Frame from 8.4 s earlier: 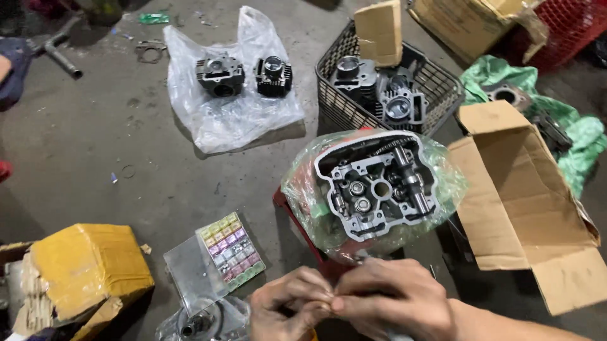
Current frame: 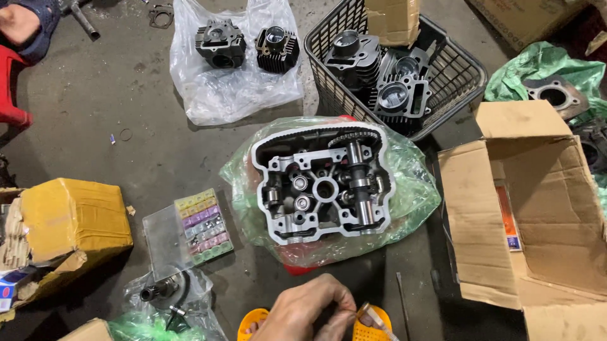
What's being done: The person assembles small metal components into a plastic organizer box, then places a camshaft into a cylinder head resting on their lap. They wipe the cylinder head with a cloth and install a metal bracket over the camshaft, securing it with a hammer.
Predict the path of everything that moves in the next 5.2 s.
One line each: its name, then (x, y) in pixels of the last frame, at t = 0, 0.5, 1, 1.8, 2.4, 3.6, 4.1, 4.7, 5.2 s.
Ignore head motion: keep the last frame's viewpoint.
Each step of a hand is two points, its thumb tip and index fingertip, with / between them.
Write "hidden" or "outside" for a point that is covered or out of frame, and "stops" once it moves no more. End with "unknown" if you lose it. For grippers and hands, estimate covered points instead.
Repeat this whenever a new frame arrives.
black and silver micrometer: hidden hidden outside (526, 309) (347, 294) (331, 268) (330, 259) (338, 255) (336, 257)
left hand: (349, 315)/(343, 315) (328, 299)/(333, 295) (307, 278)/(314, 271) (317, 288)/(320, 281) (304, 292)/(310, 274) (309, 292)/(313, 277) (319, 301)/(324, 284) (324, 298)/(328, 287) (326, 297)/(329, 288)

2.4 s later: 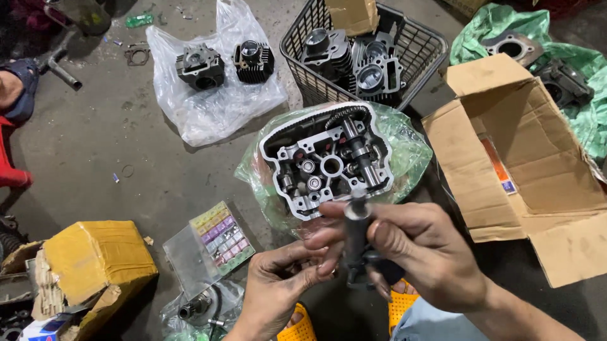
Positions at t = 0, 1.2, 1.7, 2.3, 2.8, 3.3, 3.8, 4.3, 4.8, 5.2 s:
black and silver micrometer: (357, 242) (340, 232) (337, 228) (343, 224) (342, 225) (335, 231) (337, 229) stops
left hand: (322, 271)/(323, 255) (326, 273)/(327, 259) (336, 278)/(337, 262) (340, 273)/(341, 264) (342, 272)/(343, 264) (345, 274)/(350, 264) (341, 272)/(346, 262) (342, 273)/(344, 257) (344, 271)/(344, 267) (343, 271)/(343, 265)
right hand: (371, 232)/(328, 208) (345, 222)/(342, 208) (348, 203)/(318, 196) (363, 193)/(345, 185) (366, 186)/(334, 184) (348, 201)/(326, 208) (356, 198)/(315, 187) (359, 191)/(331, 186) (350, 196)/(318, 199) (352, 202)/(336, 185)

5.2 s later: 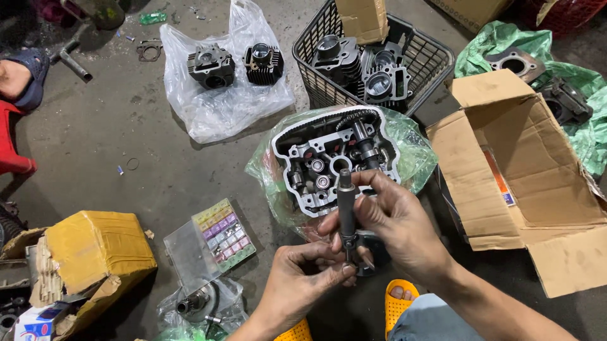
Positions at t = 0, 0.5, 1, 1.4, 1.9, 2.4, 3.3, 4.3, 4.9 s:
black and silver micrometer: (348, 224) (350, 225) (347, 224) (349, 222) (346, 222) (341, 229) (232, 297) (262, 252) (258, 233)
left hand: (347, 271)/(347, 266) (347, 271)/(350, 269) (346, 268)/(347, 261) (350, 274)/(349, 257) (347, 271)/(348, 263) (345, 273)/(343, 270) (236, 317)/(237, 312) (190, 274)/(187, 271) (215, 257)/(214, 251)
right hand: (363, 200)/(345, 183) (356, 205)/(343, 204) (355, 209)/(349, 186) (376, 182)/(342, 179) (355, 200)/(336, 185) (347, 204)/(324, 205) (217, 309)/(216, 308) (247, 260)/(249, 258) (245, 243)/(245, 241)

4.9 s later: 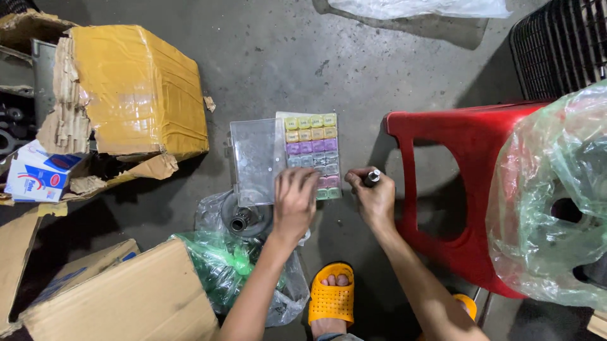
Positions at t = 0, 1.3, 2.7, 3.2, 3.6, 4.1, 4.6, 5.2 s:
black and silver micrometer: (372, 178) (363, 186) (340, 205) (316, 196) (305, 203) (305, 207) (307, 197) (323, 183)
clear plastic compartment strip: (321, 170) (306, 179) (306, 192) (300, 189) (302, 191) (301, 188) (300, 185) (295, 190)
left hand: (315, 181)/(320, 175) (291, 172)/(276, 154) (303, 203)/(288, 173) (307, 199)/(302, 185) (320, 209)/(311, 191) (327, 204)/(324, 193) (292, 193)/(306, 185) (258, 179)/(292, 173)
right hand: (347, 178)/(349, 176) (335, 188)/(333, 183) (345, 211)/(326, 189) (318, 207)/(317, 189) (316, 207)/(324, 192) (322, 198)/(325, 192) (320, 199)/(320, 188) (316, 200)/(315, 194)

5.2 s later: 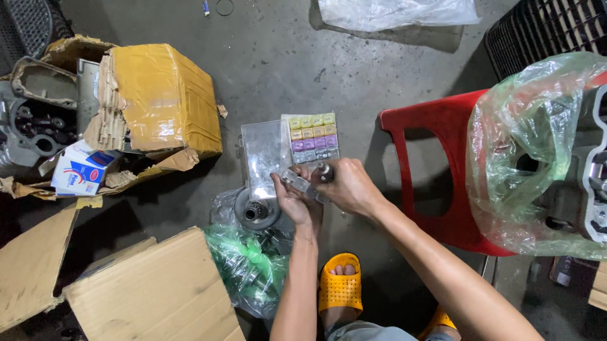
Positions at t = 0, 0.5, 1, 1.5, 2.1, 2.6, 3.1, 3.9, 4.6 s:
black and silver micrometer: (324, 172) (307, 183) (362, 160) (328, 190) (326, 201) (320, 210) (334, 180) (327, 159) (342, 170)
clear plastic compartment strip: (299, 184) (301, 178) (319, 190) (308, 181) (308, 183) (311, 190) (307, 196) (310, 168) (320, 163)
left hand: (265, 174)/(295, 168) (284, 174)/(311, 172) (279, 178)/(306, 166) (281, 180)/(307, 167) (306, 183)/(303, 162) (292, 172)/(308, 184) (277, 175)/(293, 192) (301, 174)/(302, 163) (311, 167)/(312, 166)
right hand: (319, 188)/(317, 183) (310, 200)/(317, 189) (345, 176)/(335, 171) (326, 198)/(314, 186) (328, 208)/(323, 184) (329, 212)/(332, 198) (325, 190)/(325, 184) (332, 165)/(323, 157) (338, 175)/(333, 164)

